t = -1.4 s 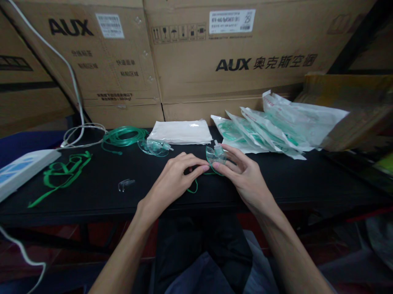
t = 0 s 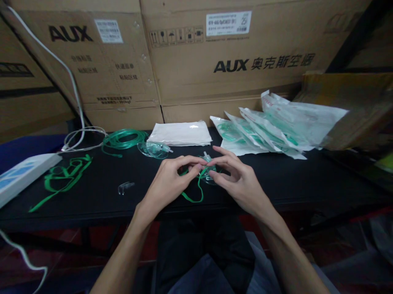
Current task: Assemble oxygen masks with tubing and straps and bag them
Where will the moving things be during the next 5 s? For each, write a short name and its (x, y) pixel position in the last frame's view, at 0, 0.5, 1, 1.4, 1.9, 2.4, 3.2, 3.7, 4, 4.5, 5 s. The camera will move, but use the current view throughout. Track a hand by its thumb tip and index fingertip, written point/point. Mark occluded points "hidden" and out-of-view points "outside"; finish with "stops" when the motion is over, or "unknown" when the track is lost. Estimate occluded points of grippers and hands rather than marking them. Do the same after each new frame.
clear oxygen mask: (209, 171) (208, 170) (207, 171) (205, 169) (196, 165) (204, 162) (218, 167) (222, 163) (221, 163) (194, 180) (193, 179)
green elastic strap: (199, 188) (204, 201) (193, 200) (194, 202) (188, 187) (203, 169) (194, 190) (180, 183) (179, 174) (172, 221) (165, 222)
left hand: (202, 166)/(208, 164) (214, 180)/(210, 164) (210, 177)/(208, 168) (204, 174)/(207, 165) (194, 169)/(197, 160) (200, 168)/(201, 159) (199, 166)/(207, 166) (173, 142)/(172, 144) (137, 132)/(136, 131) (179, 144)/(180, 144) (185, 152)/(187, 151)
right hand: (210, 172)/(208, 167) (212, 169)/(210, 170) (211, 171)/(208, 171) (214, 170)/(211, 171) (225, 162)/(223, 162) (225, 160)/(225, 148) (219, 165)/(213, 154) (221, 162)/(217, 159) (223, 158)/(218, 162) (197, 174)/(183, 171) (193, 179)/(185, 173)

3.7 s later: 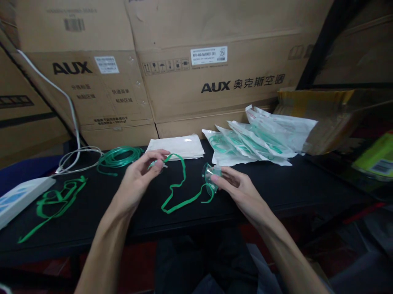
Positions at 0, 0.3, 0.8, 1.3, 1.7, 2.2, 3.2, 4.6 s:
clear oxygen mask: (212, 177) (211, 177) (185, 197) (184, 196) (185, 199) (182, 204) (201, 176) (196, 180)
green elastic strap: (174, 199) (173, 191) (166, 239) (160, 240) (158, 244) (169, 244) (180, 182) (183, 185)
left hand: (166, 161)/(165, 162) (132, 155)/(132, 153) (172, 162)/(173, 162) (177, 169)/(180, 167) (182, 174)/(179, 165) (181, 179)/(186, 183) (176, 167)/(176, 162) (184, 175)/(185, 177)
right hand: (210, 176)/(207, 173) (212, 172)/(209, 176) (187, 191)/(176, 188) (184, 196)/(177, 191) (180, 204)/(176, 194) (178, 211)/(174, 200) (200, 183)/(202, 170) (199, 183)/(199, 173)

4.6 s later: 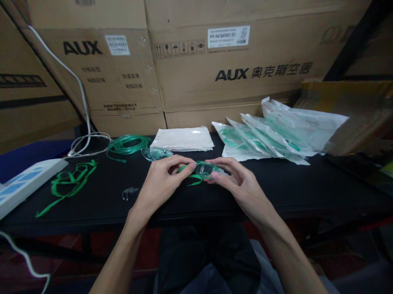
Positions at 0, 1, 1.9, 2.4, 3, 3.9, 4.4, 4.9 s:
clear oxygen mask: (208, 171) (207, 171) (211, 184) (208, 183) (204, 180) (203, 173) stops
green elastic strap: (193, 176) (190, 170) (193, 174) (195, 177) (195, 174) (195, 171) (198, 161) (201, 166)
left hand: (195, 165)/(195, 168) (199, 166)/(199, 166) (210, 176)/(211, 171) (215, 185)/(209, 174) (206, 181)/(204, 170) (203, 180)/(202, 169) (200, 165)/(200, 161) (199, 160)/(202, 162)
right hand: (212, 174)/(211, 164) (215, 171)/(210, 164) (212, 174)/(209, 174) (210, 177)/(207, 177) (219, 171)/(216, 174) (220, 167)/(219, 160) (211, 183)/(208, 155) (211, 179)/(208, 159)

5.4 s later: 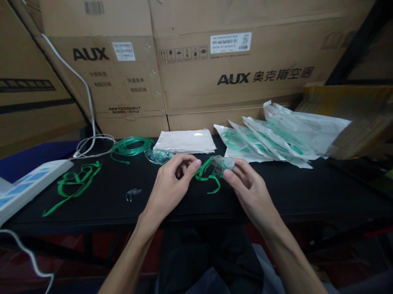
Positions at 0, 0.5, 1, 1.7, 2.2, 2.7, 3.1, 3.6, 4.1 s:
clear oxygen mask: (221, 167) (217, 166) (253, 158) (239, 158) (238, 158) (237, 158) (240, 157) (277, 158) (334, 164)
green elastic strap: (206, 173) (206, 184) (214, 166) (213, 170) (214, 171) (213, 172) (214, 173) (255, 191) (299, 193)
coiled green tubing: (131, 147) (131, 147) (131, 147) (131, 147) (131, 145) (127, 140) (114, 112) (186, 107) (219, 181)
left hand: (199, 163)/(199, 164) (209, 174)/(210, 166) (194, 174)/(199, 167) (129, 128)/(129, 129) (132, 142)/(131, 137) (127, 122)/(122, 121) (115, 94)/(109, 93) (180, 77)/(175, 83) (212, 168)/(210, 162)
right hand: (223, 171)/(222, 163) (211, 183)/(215, 159) (250, 153)/(250, 153) (232, 158)/(235, 152) (232, 158)/(231, 153) (233, 159)/(231, 153) (236, 157)/(233, 152) (275, 158)/(261, 156) (304, 160)/(295, 147)

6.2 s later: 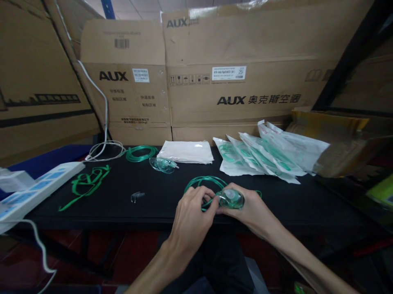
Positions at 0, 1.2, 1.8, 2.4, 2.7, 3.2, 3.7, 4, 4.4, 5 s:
clear oxygen mask: (230, 198) (231, 198) (235, 193) (231, 205) (223, 205) (234, 180) (231, 189) (230, 190) (228, 191) (225, 191)
green elastic strap: (258, 194) (234, 180) (241, 178) (241, 189) (229, 182) (228, 194) (231, 198) (228, 191) (224, 192) (223, 206)
left hand: (214, 198)/(213, 201) (212, 195)/(210, 196) (211, 197)/(211, 200) (212, 193)/(215, 196) (209, 190)/(209, 194) (207, 192)/(210, 193) (208, 190)/(212, 189) (207, 190)/(211, 189) (208, 190)/(210, 190) (207, 190)/(210, 193)
right hand: (215, 211)/(221, 202) (221, 200)/(221, 200) (224, 203)/(224, 193) (224, 205)/(218, 203) (219, 205)/(215, 205) (231, 176)/(228, 181) (222, 191)/(218, 188) (220, 193)/(218, 188) (218, 193)/(214, 190) (215, 193)/(213, 192)

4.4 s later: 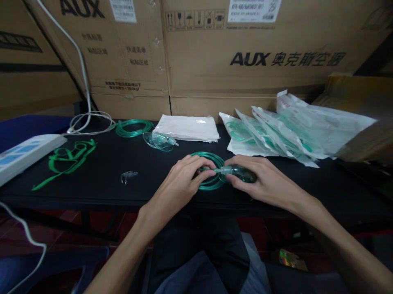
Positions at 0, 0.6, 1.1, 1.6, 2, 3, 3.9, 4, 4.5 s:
clear oxygen mask: (237, 173) (234, 173) (231, 174) (232, 174) (232, 174) (227, 175) (219, 165) (225, 168) (225, 168)
green elastic strap: (247, 177) (246, 197) (240, 194) (241, 178) (241, 178) (233, 180) hidden hidden hidden
coiled green tubing: (206, 171) (205, 171) (204, 171) (203, 171) (203, 170) (201, 170) (193, 167) stops
left hand: (214, 172)/(216, 172) (213, 172)/(217, 175) (211, 171)/(213, 173) (208, 170)/(215, 173) (209, 170)/(210, 175) (203, 169)/(206, 180) (193, 191)/(194, 179) (195, 188)/(194, 181) (198, 186)/(195, 183)
right hand: (227, 175)/(221, 172) (222, 175)/(220, 175) (217, 172)/(218, 178) (218, 175)/(217, 175) (220, 176)/(218, 173) (215, 176)/(212, 175) (218, 175)/(202, 163) (222, 175)/(217, 146) (247, 172)/(239, 155)

